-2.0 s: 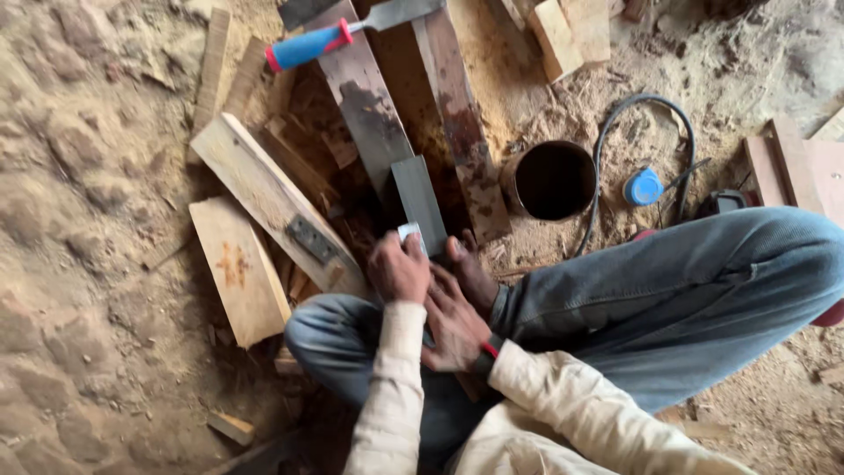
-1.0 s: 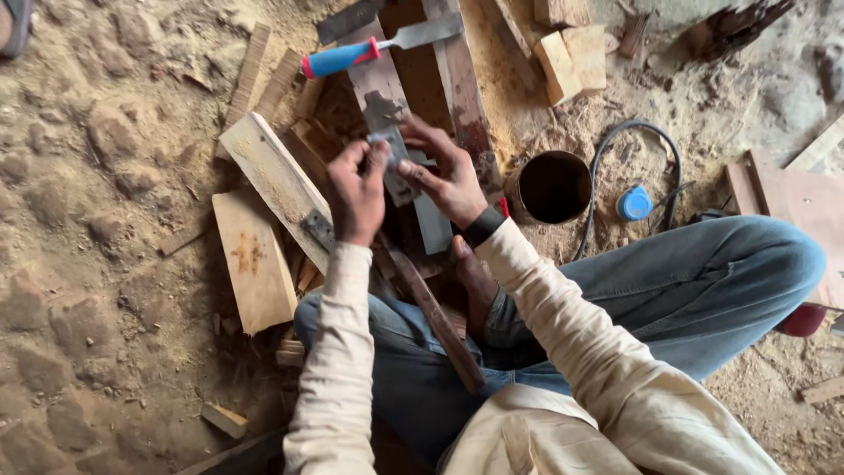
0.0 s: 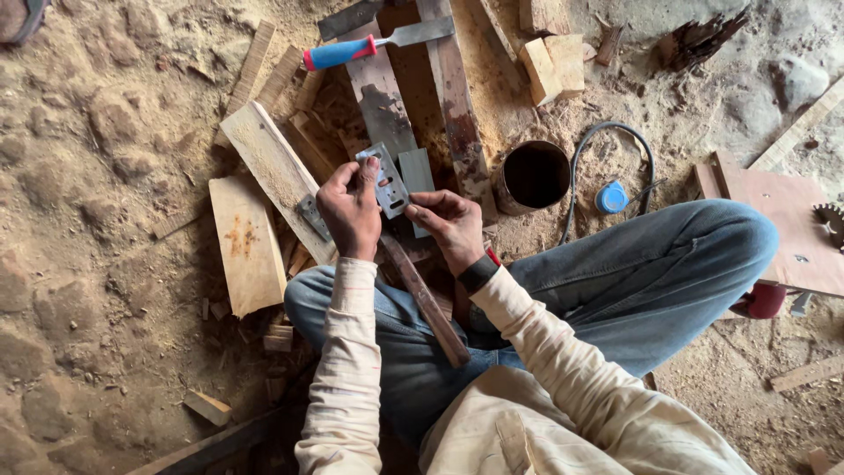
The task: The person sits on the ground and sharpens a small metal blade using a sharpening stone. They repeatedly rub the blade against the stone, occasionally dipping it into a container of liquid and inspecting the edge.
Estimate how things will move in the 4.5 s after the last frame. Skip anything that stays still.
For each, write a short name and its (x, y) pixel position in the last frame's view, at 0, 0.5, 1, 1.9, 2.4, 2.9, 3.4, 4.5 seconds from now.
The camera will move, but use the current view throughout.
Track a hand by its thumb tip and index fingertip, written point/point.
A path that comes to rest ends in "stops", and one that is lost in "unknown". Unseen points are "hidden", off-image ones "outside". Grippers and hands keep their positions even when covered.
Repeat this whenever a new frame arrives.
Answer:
small slotted metal blade: (385, 179) (396, 207) (403, 208) (403, 202) (402, 213) (393, 184) (391, 164) (403, 223)
left hand: (373, 158)/(374, 165) (382, 190)/(388, 201) (401, 212)/(397, 208) (402, 204)/(394, 203) (404, 233)/(407, 213) (400, 230)/(403, 208) (401, 220)/(403, 197) (406, 248)/(412, 222)
right hand: (414, 210)/(414, 199) (418, 236)/(404, 221) (414, 189)/(418, 184) (414, 209)/(408, 175) (421, 224)/(406, 200) (417, 219)/(399, 184) (431, 214)/(407, 184) (421, 235)/(401, 198)

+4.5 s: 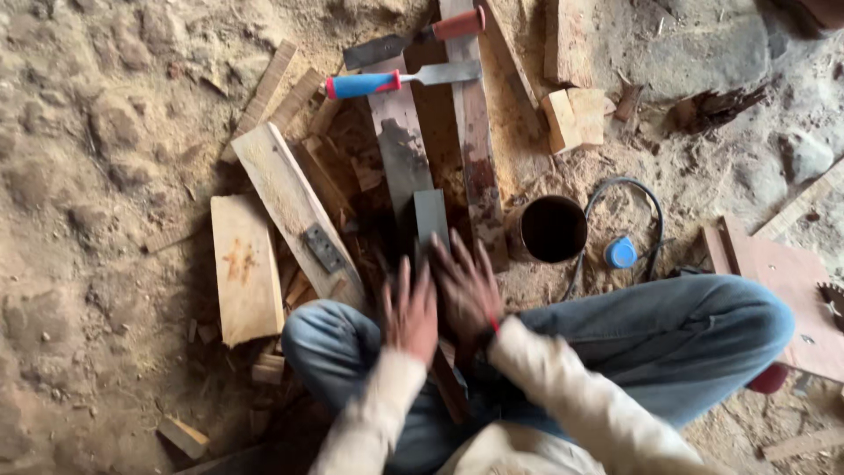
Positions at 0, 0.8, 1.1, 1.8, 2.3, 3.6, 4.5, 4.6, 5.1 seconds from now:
small slotted metal blade: (422, 257) (428, 194) (434, 243) (432, 264) (428, 253) (410, 248) (438, 247) (441, 252) (432, 247)
left hand: (421, 282)/(429, 257) (425, 204)/(418, 183) (434, 255)/(428, 262) (434, 249)/(425, 260) (430, 241)/(424, 248) (406, 241)/(402, 247) (424, 235)/(424, 237) (431, 235)/(430, 236) (429, 244)/(426, 240)
right hand: (439, 272)/(424, 233) (443, 214)/(462, 173) (463, 232)/(441, 233) (443, 272)/(441, 235) (446, 283)/(443, 256) (535, 215)/(532, 212) (441, 212)/(437, 214) (443, 213)/(441, 216) (446, 253)/(440, 238)

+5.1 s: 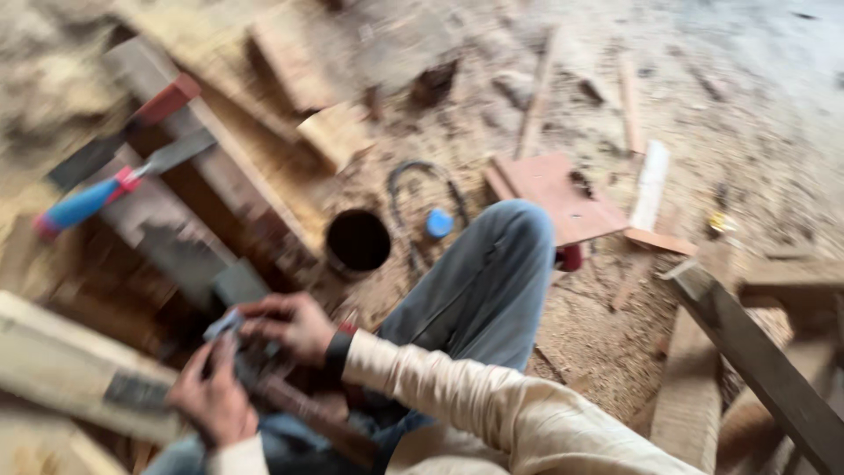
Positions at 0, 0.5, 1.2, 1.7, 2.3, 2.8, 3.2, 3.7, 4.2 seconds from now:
small slotted metal blade: (232, 335) (225, 371) (220, 320) (217, 325) (249, 363) (225, 323) (234, 297) (251, 311) (233, 287)
right hand: (248, 333)/(239, 321) (255, 368)/(245, 353) (272, 345)/(261, 330) (274, 335)/(265, 315) (252, 342)/(234, 319) (272, 323)/(258, 293) (271, 357)/(252, 317) (273, 361)/(253, 320) (261, 357)/(252, 315)

